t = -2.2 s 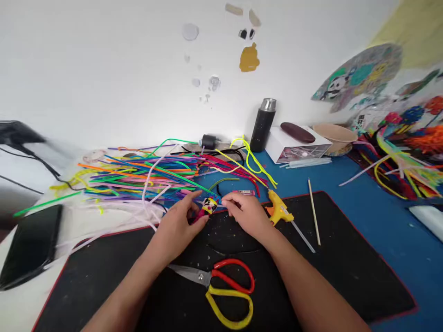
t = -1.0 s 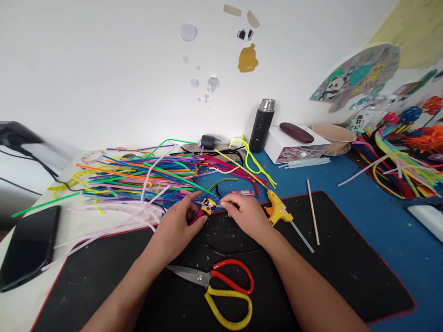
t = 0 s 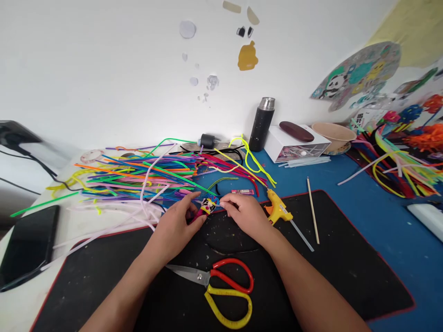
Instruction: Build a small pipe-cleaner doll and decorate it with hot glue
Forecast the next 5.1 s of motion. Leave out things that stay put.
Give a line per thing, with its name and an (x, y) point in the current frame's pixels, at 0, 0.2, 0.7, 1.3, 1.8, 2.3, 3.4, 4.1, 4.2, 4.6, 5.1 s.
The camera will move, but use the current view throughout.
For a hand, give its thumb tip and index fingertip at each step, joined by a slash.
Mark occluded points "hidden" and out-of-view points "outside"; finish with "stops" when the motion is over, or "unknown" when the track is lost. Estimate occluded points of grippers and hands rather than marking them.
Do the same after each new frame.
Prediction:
small pink and yellow pipe-cleaner doll: (206, 208) (205, 210) (205, 214) (203, 220) (204, 220) (204, 220) (210, 208) (213, 210) (211, 212) (205, 223) (208, 215)
short wavy blue pipe-cleaner piece: (215, 200) (215, 200) (209, 204) (208, 207) (207, 207) (209, 222) (232, 251) (231, 237) (226, 225) (211, 206) (214, 213)
left hand: (203, 214)/(202, 195) (202, 216)/(202, 197) (208, 221)/(202, 193) (199, 209)/(203, 203) (200, 209)/(202, 207) (205, 214)/(210, 213) (224, 248)/(228, 246) (222, 241)/(221, 247) (218, 232)/(216, 237) (214, 214)/(208, 220) (218, 216)/(213, 221)
right hand: (223, 203)/(219, 207) (223, 203)/(218, 207) (216, 208)/(213, 213) (215, 209)/(210, 214) (215, 207)/(213, 212) (213, 211)/(213, 217) (214, 210)/(212, 215) (221, 200)/(221, 205) (226, 194)/(226, 201) (214, 208)/(212, 208) (213, 211)/(217, 212)

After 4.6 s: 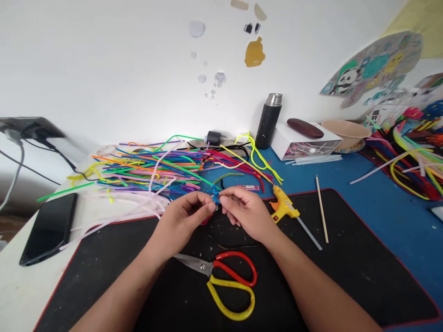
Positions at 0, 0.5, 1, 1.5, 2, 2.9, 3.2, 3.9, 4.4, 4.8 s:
short wavy blue pipe-cleaner piece: (215, 196) (218, 203) (214, 207) (214, 208) (214, 199) (213, 196) (214, 198) (212, 193) stops
left hand: (218, 203)/(211, 210) (221, 206)/(217, 211) (212, 198)/(213, 194) (216, 204)/(213, 204) (211, 198)/(208, 195) (208, 195)/(204, 200) (211, 197)/(206, 200) (208, 198)/(204, 195) (208, 194)/(202, 196) (207, 194)/(203, 199)
right hand: (218, 198)/(216, 200) (217, 200)/(221, 203) (213, 208)/(218, 212) (214, 209)/(217, 214) (219, 200)/(221, 207) (222, 195)/(220, 201) (220, 197)/(220, 202) (223, 192)/(226, 201) (220, 193)/(223, 202) (221, 192)/(220, 196)

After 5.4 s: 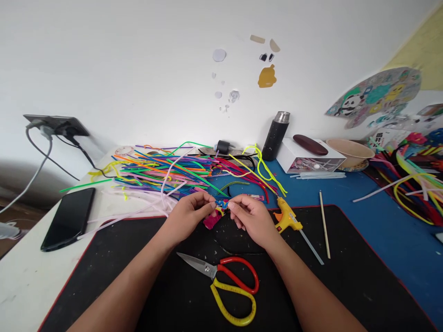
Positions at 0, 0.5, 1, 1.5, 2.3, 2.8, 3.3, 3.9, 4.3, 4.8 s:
small pink and yellow pipe-cleaner doll: (215, 216) (215, 216) (217, 212) (220, 210) (225, 203) stops
short wavy blue pipe-cleaner piece: (221, 203) (220, 204) (226, 204) (229, 201) (234, 190) stops
left hand: (220, 203)/(215, 206) (217, 203)/(214, 206) (221, 221)/(213, 216) (219, 217)/(212, 220) (229, 211)/(221, 211) (230, 212)/(220, 213) stops
right hand: (228, 202)/(228, 209) (228, 205)/(225, 208) (231, 199)/(230, 204) (232, 200)/(230, 203) (240, 191)/(238, 199) stops

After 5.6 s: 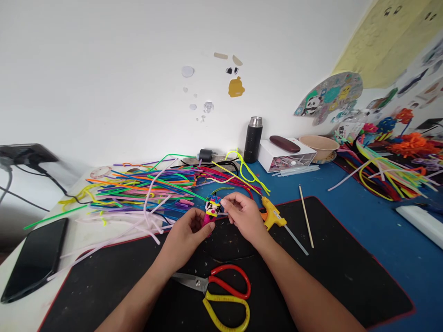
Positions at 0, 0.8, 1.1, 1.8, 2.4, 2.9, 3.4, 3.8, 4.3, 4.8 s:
small pink and yellow pipe-cleaner doll: (210, 214) (210, 214) (210, 215) (210, 215) (210, 214) (210, 215) (210, 216) (210, 217) (210, 220) (206, 229)
short wavy blue pipe-cleaner piece: (216, 199) (216, 199) (216, 199) (215, 199) (215, 199) (215, 199) (214, 200) (213, 202) (213, 204) (207, 212)
right hand: (221, 199)/(223, 206) (222, 199)/(223, 206) (222, 200)/(223, 206) (221, 200)/(222, 205) (220, 201)/(220, 200) (218, 203)/(215, 199) (218, 203)/(216, 201) (216, 204)/(216, 202) (215, 205)/(215, 204) (211, 214)/(210, 210)

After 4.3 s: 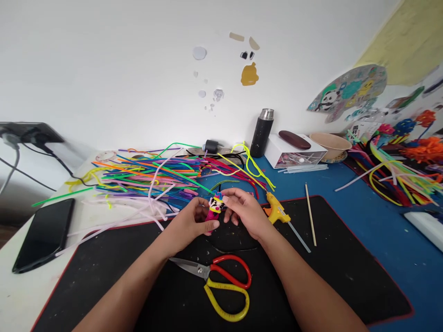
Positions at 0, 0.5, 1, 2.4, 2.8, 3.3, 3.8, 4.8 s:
small pink and yellow pipe-cleaner doll: (214, 211) (210, 220) stops
short wavy blue pipe-cleaner piece: (218, 196) (212, 203) stops
right hand: (221, 197)/(220, 195) (216, 205)/(215, 201) (213, 208)/(213, 203) (217, 204)/(213, 202) stops

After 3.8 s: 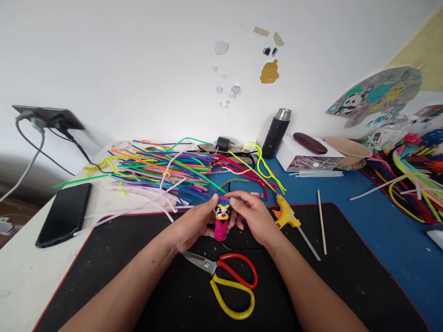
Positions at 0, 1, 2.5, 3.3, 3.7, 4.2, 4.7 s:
small pink and yellow pipe-cleaner doll: (222, 219) (221, 219) (214, 197) (217, 208) stops
short wavy blue pipe-cleaner piece: (224, 201) (223, 201) (231, 189) (222, 197) (221, 201) stops
left hand: (220, 193)/(232, 219) (220, 193)/(231, 219) (221, 209)/(218, 198) (220, 211)/(216, 195) (220, 198)/(213, 200) (216, 197)/(213, 196) (225, 199)/(217, 207)
right hand: (228, 199)/(223, 198) (228, 199)/(222, 198) (237, 190)/(237, 197) (230, 197)/(230, 203) (226, 201)/(227, 206) (226, 202)/(227, 206) (225, 206)/(223, 210)

